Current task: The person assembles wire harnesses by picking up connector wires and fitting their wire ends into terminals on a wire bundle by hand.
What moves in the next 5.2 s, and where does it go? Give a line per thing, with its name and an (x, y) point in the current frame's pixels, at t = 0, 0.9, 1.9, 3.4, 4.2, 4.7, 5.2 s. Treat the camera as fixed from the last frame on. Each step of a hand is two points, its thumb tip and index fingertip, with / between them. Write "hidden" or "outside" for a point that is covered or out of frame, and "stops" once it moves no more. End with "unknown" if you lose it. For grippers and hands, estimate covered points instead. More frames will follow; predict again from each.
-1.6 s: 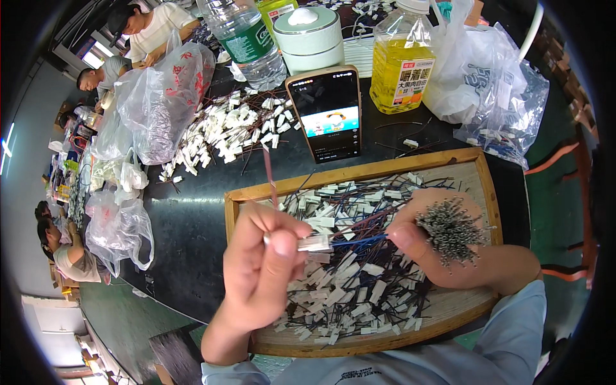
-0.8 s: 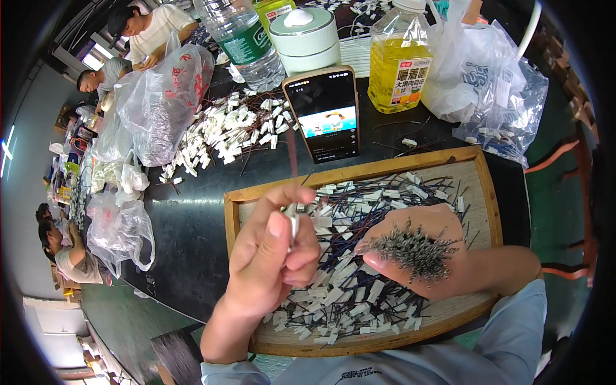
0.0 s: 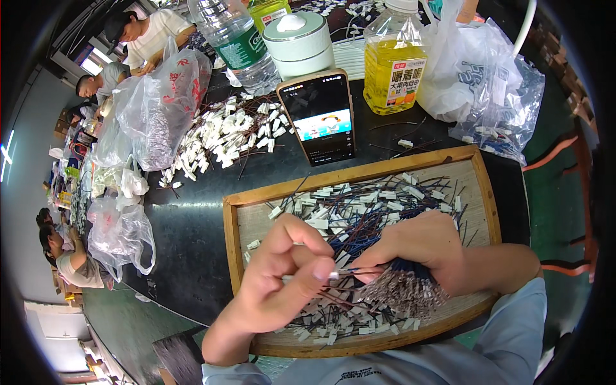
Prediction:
bundle of blue wires with metal terminals: (406, 287) (429, 231) (420, 239) (418, 282) (405, 238) (414, 263) (399, 283)
small bunch of brown wires with white connectors: (313, 284) (248, 241) (270, 220) (327, 293) (255, 222) (286, 254) (329, 279)
left hand: (326, 265)/(320, 248) (218, 202)/(273, 207) (245, 205)/(289, 210) (319, 275)/(326, 260) (240, 200)/(264, 217) (267, 234)/(289, 250) (327, 273)/(324, 256)
right hand: (380, 292)/(364, 264) (373, 249)/(377, 225) (364, 250)/(378, 239) (376, 300)/(365, 266) (363, 253)/(370, 229) (366, 284)/(364, 253) (365, 291)/(360, 271)

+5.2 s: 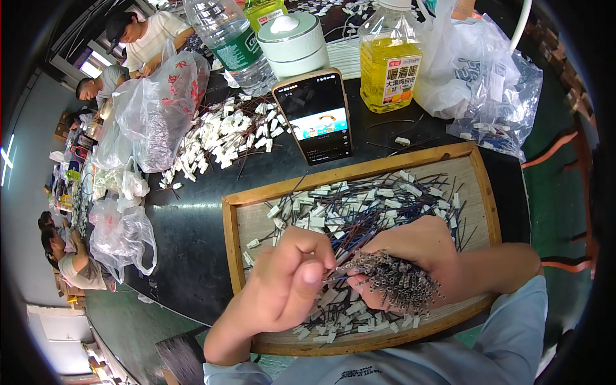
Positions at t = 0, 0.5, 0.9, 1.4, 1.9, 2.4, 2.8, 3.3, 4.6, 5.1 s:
bundle of blue wires with metal terminals: (397, 280) (374, 285) (416, 262) (404, 230) (432, 235) (416, 259) (458, 169) (441, 185) (425, 170) (428, 164)
small bunch of brown wires with white connectors: (325, 275) (339, 270) (296, 242) (303, 244) (311, 246) hidden hidden hidden hidden hidden
left hand: (324, 269)/(321, 253) (333, 276)/(332, 257) (302, 247)/(301, 230) (213, 199)/(244, 201) (314, 258)/(307, 209) (345, 277)/(349, 257) (303, 256)/(304, 231) (299, 127)/(285, 88) (209, 188)/(195, 166) (201, 200)/(194, 188)
right hand: (362, 288)/(357, 268) (376, 295)/(349, 268) (364, 262)/(373, 250) (364, 253)/(373, 222) (367, 262)/(375, 251) (359, 280)/(369, 266) (411, 171)/(425, 211) (445, 151)/(436, 213) (414, 149)/(388, 157) (404, 160)/(397, 188)

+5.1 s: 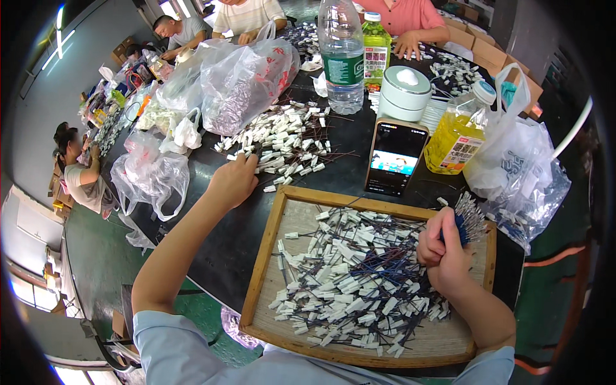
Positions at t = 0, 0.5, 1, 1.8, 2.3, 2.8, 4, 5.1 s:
bundle of blue wires with metal terminals: (462, 223) (451, 230) (446, 228) (440, 229) (438, 228) (436, 229) stops
handful of brown wires with white connectors: hidden hidden (230, 165) (208, 198) (209, 178) (217, 198) (216, 170) (218, 211)
left hand: (252, 178)/(250, 164) (261, 174)/(247, 166) (240, 165)/(231, 170) (215, 195)/(204, 206) (211, 171)/(210, 178) (215, 199)/(216, 198) (228, 172)/(215, 173) (219, 214)/(209, 215)
right hand: (447, 214)/(434, 233) (430, 224)/(420, 241) (424, 223)/(416, 241) (417, 225)/(411, 242) (413, 228)/(406, 237) (411, 227)/(406, 240) stops

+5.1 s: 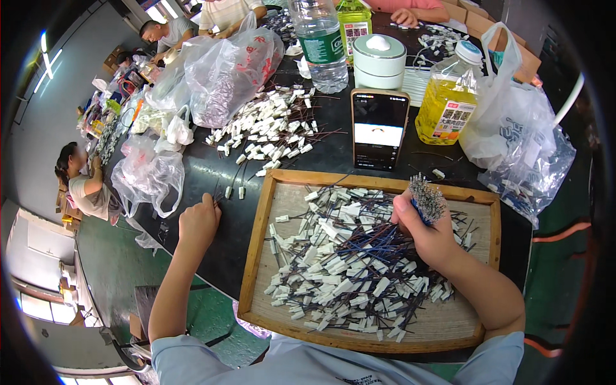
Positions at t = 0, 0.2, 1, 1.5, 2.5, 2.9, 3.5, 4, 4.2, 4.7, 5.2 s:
handful of brown wires with white connectors: (214, 202) (212, 202) (205, 200) (237, 182) (213, 195) (216, 175) (266, 169) (243, 182) (237, 163) (253, 158) (234, 157)
left hand: (216, 205)/(206, 207) (220, 205)/(210, 209) (197, 183)/(209, 189) (240, 180)/(226, 190) (214, 198)/(220, 196) (214, 158)/(221, 156) (266, 174)/(271, 161) (239, 184)/(235, 180) (245, 167)/(237, 168) (258, 157)/(246, 159) (240, 163)/(233, 166)

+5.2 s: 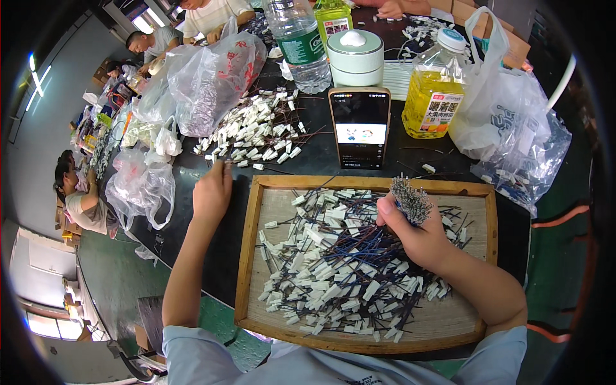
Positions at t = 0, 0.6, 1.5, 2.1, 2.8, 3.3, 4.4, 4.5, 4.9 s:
handful of brown wires with white connectors: (221, 166) (259, 177) (248, 167) (208, 182) (197, 178) (200, 183) (212, 169) (218, 169) (241, 165)
left hand: (228, 171)/(222, 174) (253, 179)/(261, 167) (245, 170)/(242, 160) (210, 170)/(210, 170) (188, 161)/(196, 167) (188, 160)/(199, 165) (217, 162)/(213, 165) (221, 157)/(224, 167) (245, 152)/(251, 162)

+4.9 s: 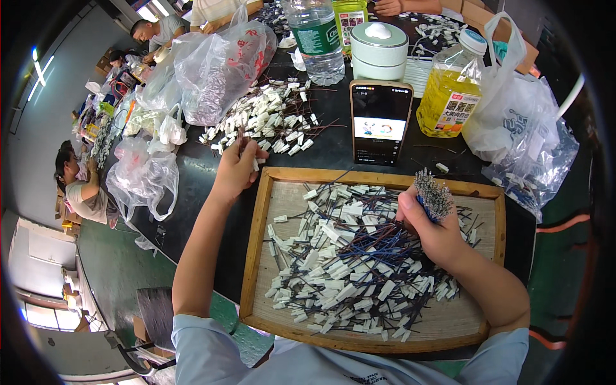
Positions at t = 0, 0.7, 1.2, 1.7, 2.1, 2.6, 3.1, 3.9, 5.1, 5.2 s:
bundle of blue wires with metal terminals: (432, 197) (433, 195) (438, 190) (440, 190) (449, 188) (461, 248) (448, 267) (424, 262) (449, 264) (451, 263)
handful of brown wires with white connectors: (248, 156) (240, 179) (240, 175) (200, 189) (227, 165) (353, 231) (357, 244) (350, 238) (314, 215) (323, 220)
left hand: (252, 142)/(259, 153) (236, 170)/(228, 171) (236, 187)/(233, 177) (192, 172)/(201, 168) (227, 151)/(243, 145) (357, 227)/(371, 197) (335, 237)/(369, 209) (321, 231)/(350, 204) (343, 220)/(345, 213) (355, 231)/(356, 227)
right hand: (403, 198)/(400, 213) (403, 200)/(399, 208) (410, 192)/(403, 206) (412, 189)/(405, 205) (429, 187)/(415, 179) (401, 247)/(410, 230) (397, 267)/(396, 234) (402, 264)/(392, 230) (394, 254)/(398, 236) (394, 259)/(396, 239)

